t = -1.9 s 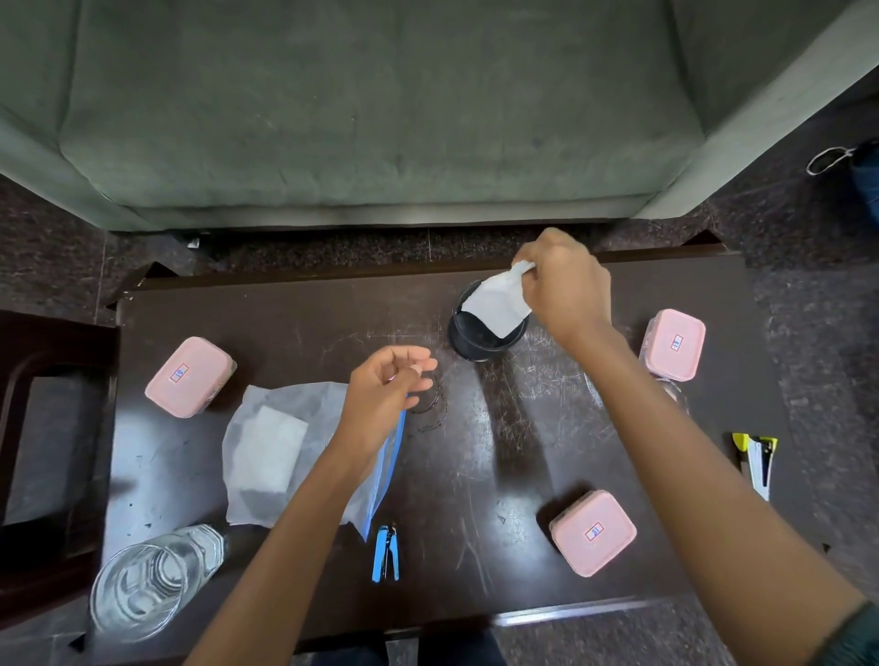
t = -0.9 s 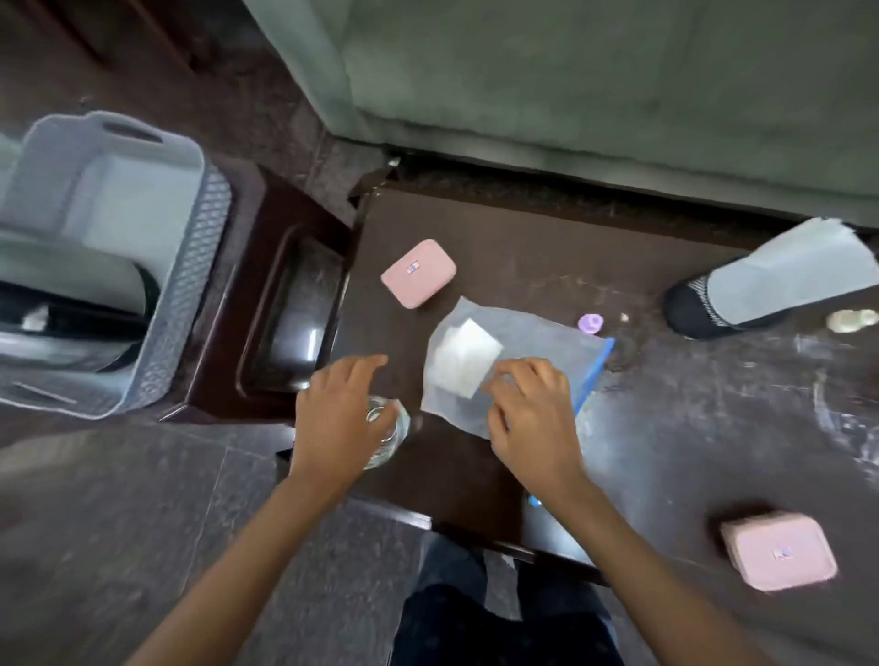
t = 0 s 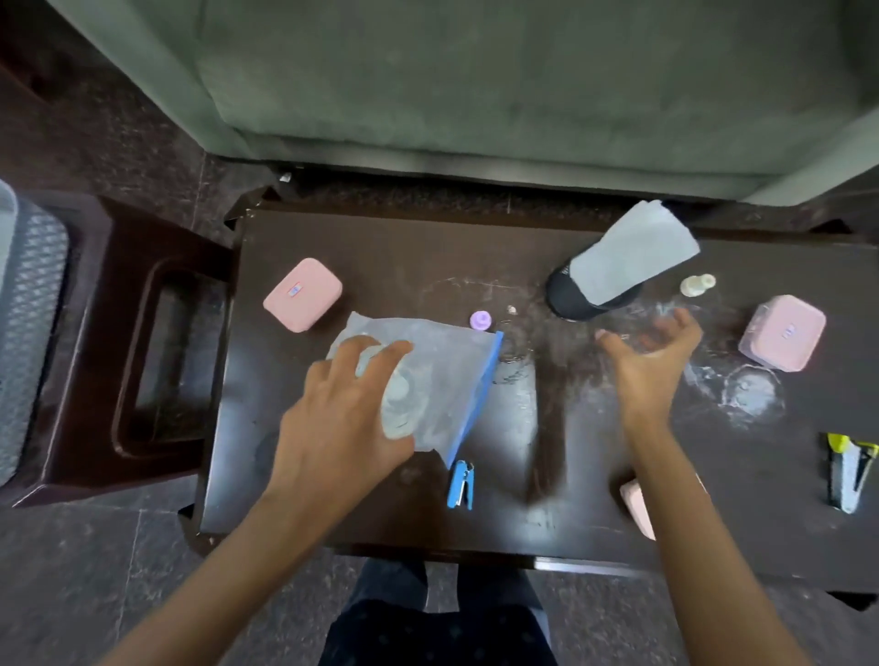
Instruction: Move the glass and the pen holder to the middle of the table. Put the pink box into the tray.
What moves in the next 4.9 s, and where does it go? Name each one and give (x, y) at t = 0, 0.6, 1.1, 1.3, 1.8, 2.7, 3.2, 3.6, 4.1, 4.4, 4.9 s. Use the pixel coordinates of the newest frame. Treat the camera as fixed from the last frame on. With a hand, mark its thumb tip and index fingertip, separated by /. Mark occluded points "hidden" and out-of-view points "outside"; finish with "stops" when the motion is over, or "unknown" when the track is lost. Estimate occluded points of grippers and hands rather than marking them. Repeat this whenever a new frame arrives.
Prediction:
white tissue: (633, 251) (630, 251) (666, 286) (684, 313) (640, 329) (616, 334) stops
black mesh pen holder: (584, 291) (584, 282) (611, 314) (628, 341) (593, 356) (581, 354) stops
clear drinking glass: (394, 395) (548, 377) (535, 361) (538, 363) (478, 352) (518, 347) (518, 341) stops
pink lidded box: (302, 294) (302, 294) (302, 294) (302, 294) (302, 294) (302, 294) (302, 294) (302, 294) (304, 291) (343, 291) (454, 313)
left hand: (404, 434)/(408, 345) (561, 415)/(551, 334) (552, 399)/(546, 325) (553, 398)/(551, 323) (494, 390)/(489, 314) (532, 380)/(531, 301) (534, 377)/(539, 292) (383, 303)/(380, 275) (321, 326)/(283, 262) (349, 328)/(323, 262) (440, 341)/(422, 272)
right hand: (599, 328)/(665, 305) (560, 303)/(625, 259) (593, 324)/(656, 296) (608, 349)/(673, 319) (572, 370)/(637, 333) (550, 368)/(617, 337) (548, 368)/(622, 336) (486, 437)/(481, 416) (403, 391)/(392, 379) (438, 409)/(429, 400) (596, 508)/(660, 434)

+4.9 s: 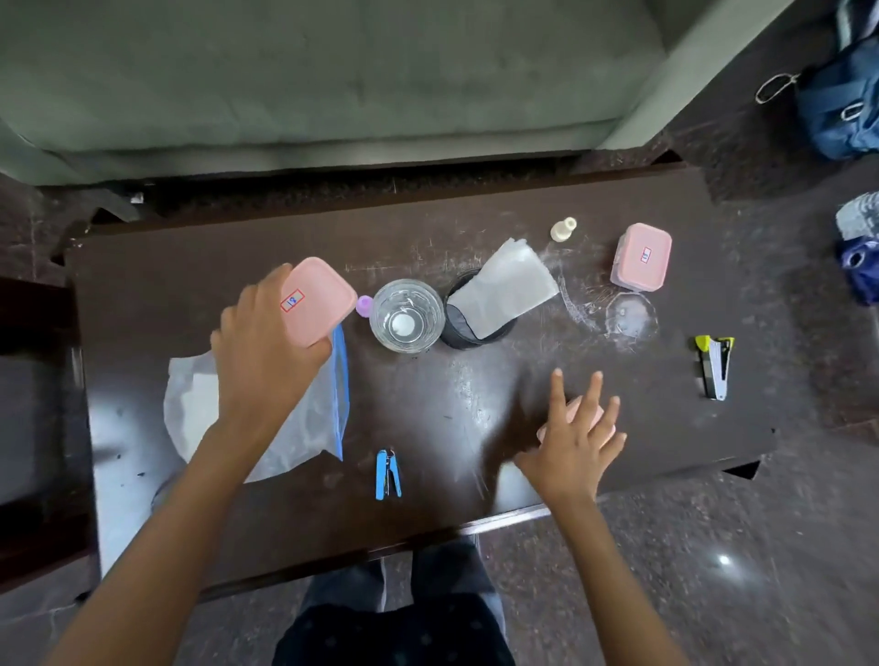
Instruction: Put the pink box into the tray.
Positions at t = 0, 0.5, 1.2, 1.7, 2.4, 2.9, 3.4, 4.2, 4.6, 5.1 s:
pink lidded box: (313, 301) (302, 290) outside outside outside stops
pink lidded box: (577, 423) (532, 417) outside outside outside outside outside stops
left hand: (322, 334)/(284, 267) (317, 326)/(269, 259) outside outside outside outside outside outside (210, 208)/(233, 187) (547, 186)/(587, 174)
right hand: (519, 458)/(559, 374) (502, 448)/(541, 379) outside outside outside outside outside outside (318, 234)/(313, 211) (641, 244)/(653, 188)

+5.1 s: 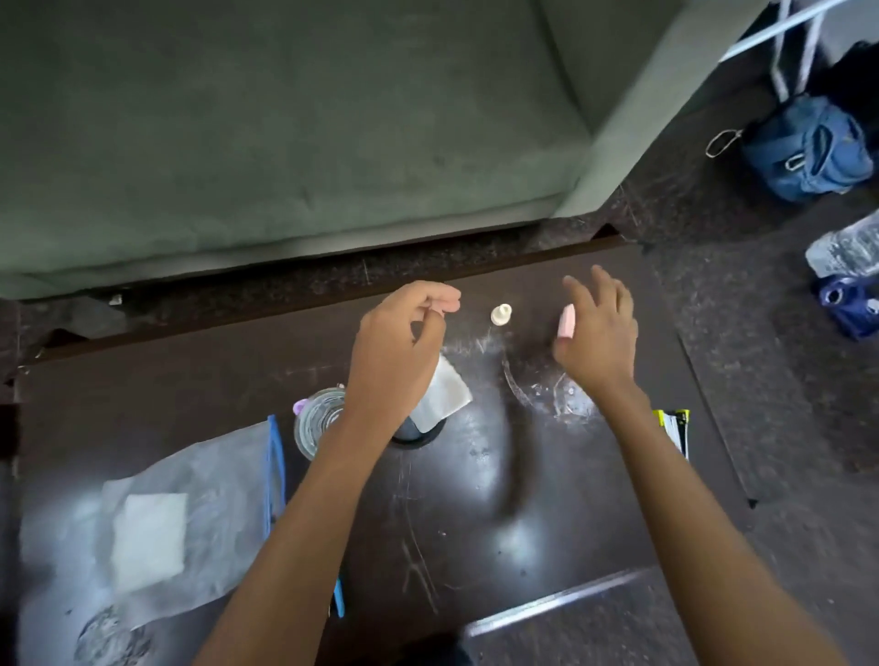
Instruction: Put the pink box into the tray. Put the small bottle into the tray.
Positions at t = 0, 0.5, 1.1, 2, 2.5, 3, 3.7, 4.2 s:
pink lidded box: (571, 323) (568, 326) (20, 367) outside outside outside stops
left hand: (432, 311)/(467, 300) (420, 313)/(451, 301) (77, 434)/outside outside unknown
right hand: (565, 334)/(570, 280) (557, 356)/(585, 294) outside/(44, 293) outside outside outside (150, 471)/(147, 462) (283, 456)/(268, 446)

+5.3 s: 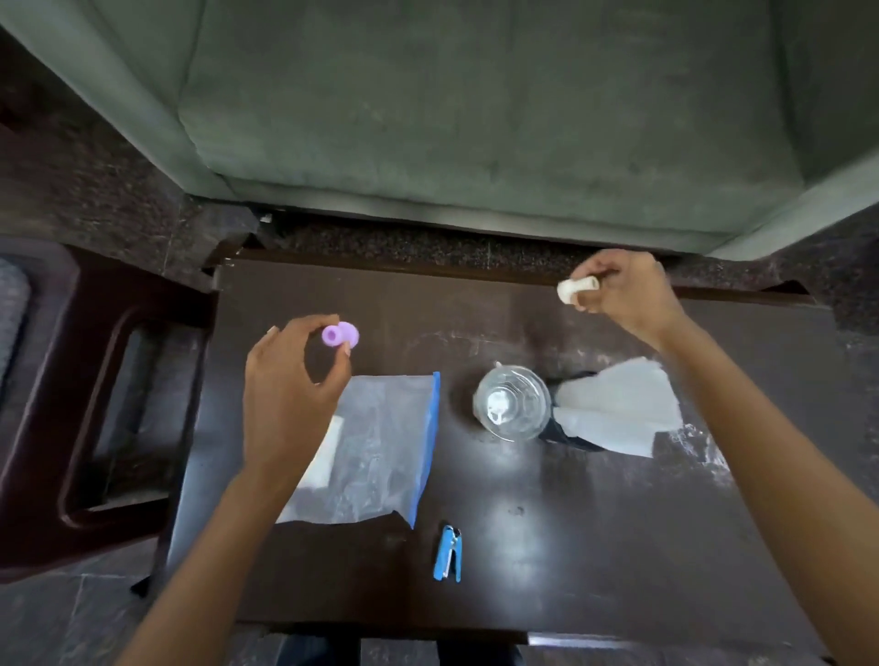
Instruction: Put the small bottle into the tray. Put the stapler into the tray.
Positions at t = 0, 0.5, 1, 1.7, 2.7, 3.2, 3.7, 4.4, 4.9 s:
small purple bottle: (339, 335) outside outside outside outside outside stops
small cream bottle: (577, 288) (40, 233) outside outside stops
blue stapler: (448, 552) (448, 552) (448, 552) (448, 552) (448, 552) (448, 552) (448, 552) (448, 552) (458, 566)
left hand: (342, 345)/(339, 325) outside outside outside outside outside outside (453, 465)/(466, 456) (444, 566)/(470, 566)
right hand: (571, 305)/(570, 287) (83, 248)/(44, 220) outside outside outside outside outside (469, 391)/(451, 386) (615, 504)/(599, 497)

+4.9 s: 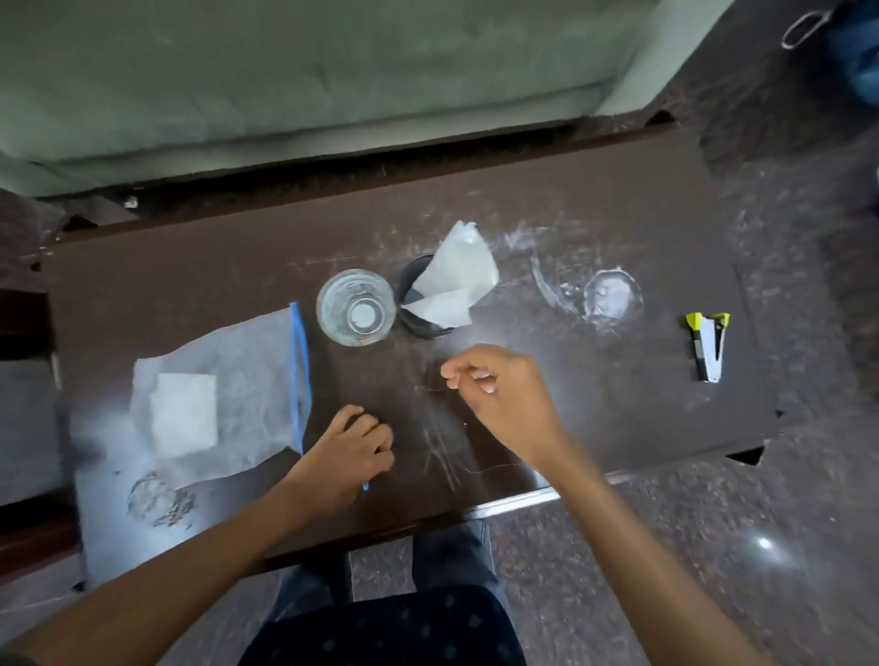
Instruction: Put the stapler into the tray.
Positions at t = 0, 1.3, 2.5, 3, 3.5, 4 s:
blue stapler: (365, 478) (476, 373) outside outside outside outside
yellow and grey stapler: (707, 345) (652, 333) outside outside outside outside
left hand: (350, 482)/(374, 474) (485, 400)/(476, 365) outside outside outside outside
right hand: (461, 373)/(445, 372) (650, 343)/(664, 323) outside outside outside outside

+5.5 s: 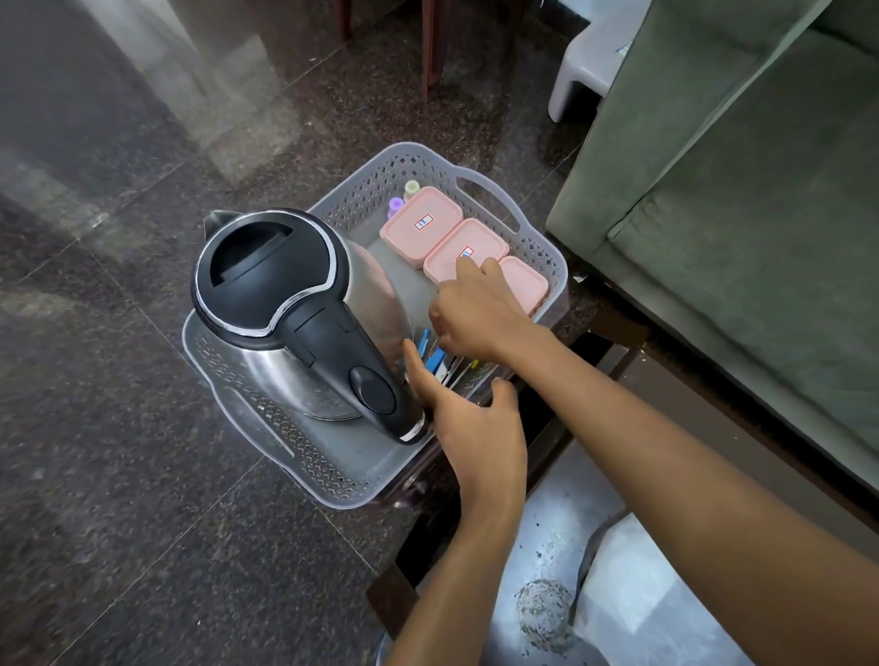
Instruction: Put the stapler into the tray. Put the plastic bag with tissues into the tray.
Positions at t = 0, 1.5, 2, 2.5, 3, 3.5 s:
blue stapler: (431, 353) hidden hidden (547, 448) stops
clear zip bag with tissues: (646, 601) (671, 614) (641, 607) (730, 600) (794, 612) (794, 580)
left hand: (496, 377)/(406, 332) (691, 587)/(726, 540) (679, 553)/(680, 564) (714, 523)/(702, 525) (784, 594)/(766, 541) (759, 614)/(798, 547)
right hand: (437, 322)/(439, 326) outside outside outside outside outside

